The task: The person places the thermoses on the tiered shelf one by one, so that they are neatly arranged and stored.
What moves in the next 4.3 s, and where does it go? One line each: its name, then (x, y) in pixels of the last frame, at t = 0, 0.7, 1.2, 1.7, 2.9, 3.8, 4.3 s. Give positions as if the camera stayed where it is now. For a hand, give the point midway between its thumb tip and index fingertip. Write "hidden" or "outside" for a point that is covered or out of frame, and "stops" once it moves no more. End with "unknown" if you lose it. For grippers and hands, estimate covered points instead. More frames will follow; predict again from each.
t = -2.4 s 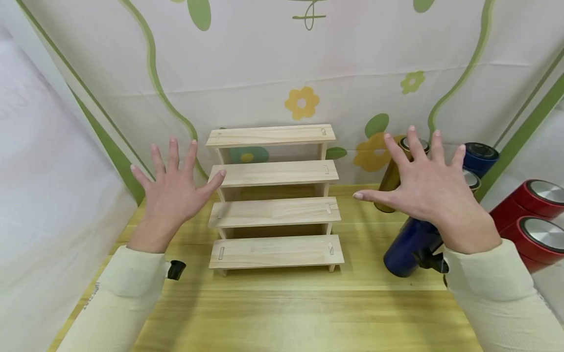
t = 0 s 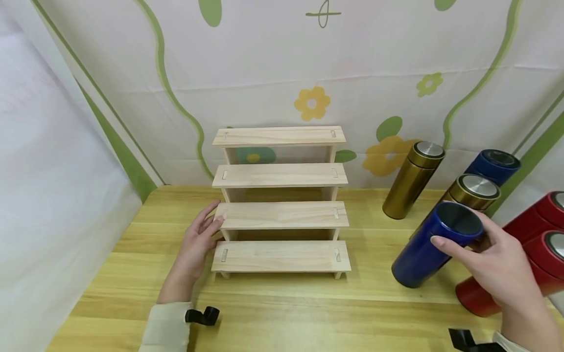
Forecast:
glossy royal blue thermos: (434, 245) (433, 246) (431, 244) (430, 244) (430, 242) (413, 225) (396, 193)
right hand: (446, 223) (445, 227) (447, 226) (445, 226) (440, 223) (423, 203) (403, 163)

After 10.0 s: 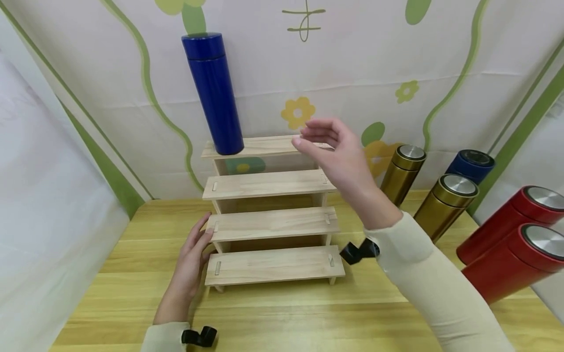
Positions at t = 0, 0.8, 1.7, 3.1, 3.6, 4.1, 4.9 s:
right hand: (301, 132) (381, 191) (458, 189) (449, 196) (450, 196) (451, 195) (445, 195)

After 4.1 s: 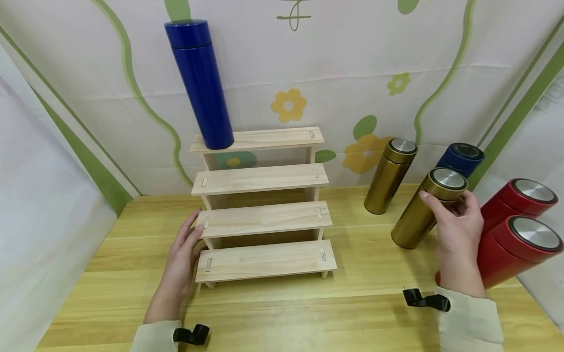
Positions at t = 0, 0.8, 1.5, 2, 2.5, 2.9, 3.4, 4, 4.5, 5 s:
gold thermos with silver top: (426, 208) (425, 209) (425, 210) (425, 211) (422, 208) (420, 209) (413, 208) (413, 210) (408, 214) (405, 215)
right hand: (442, 188) (436, 189) (434, 189) (434, 190) (435, 187) (436, 187) (431, 185) (431, 187) (426, 186) (423, 185)

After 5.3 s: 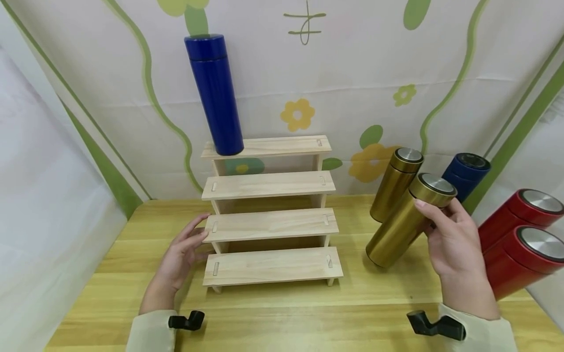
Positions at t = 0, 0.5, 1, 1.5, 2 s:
gold thermos with silver top: (409, 220) (404, 215) (391, 185) (376, 154) (354, 126)
right hand: (426, 195) (419, 186) (401, 153) (385, 116) (355, 83)

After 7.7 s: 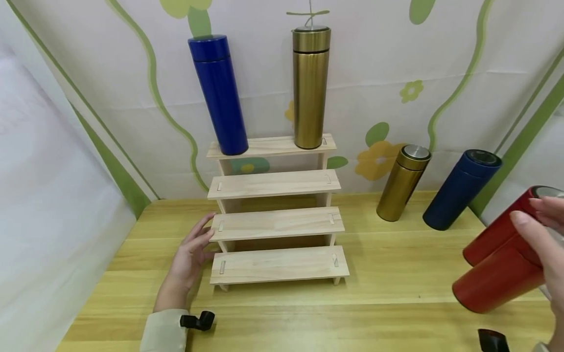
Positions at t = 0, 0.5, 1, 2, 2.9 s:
red thermos with silver top: (506, 273) (506, 273) (509, 270) (506, 263) (506, 262)

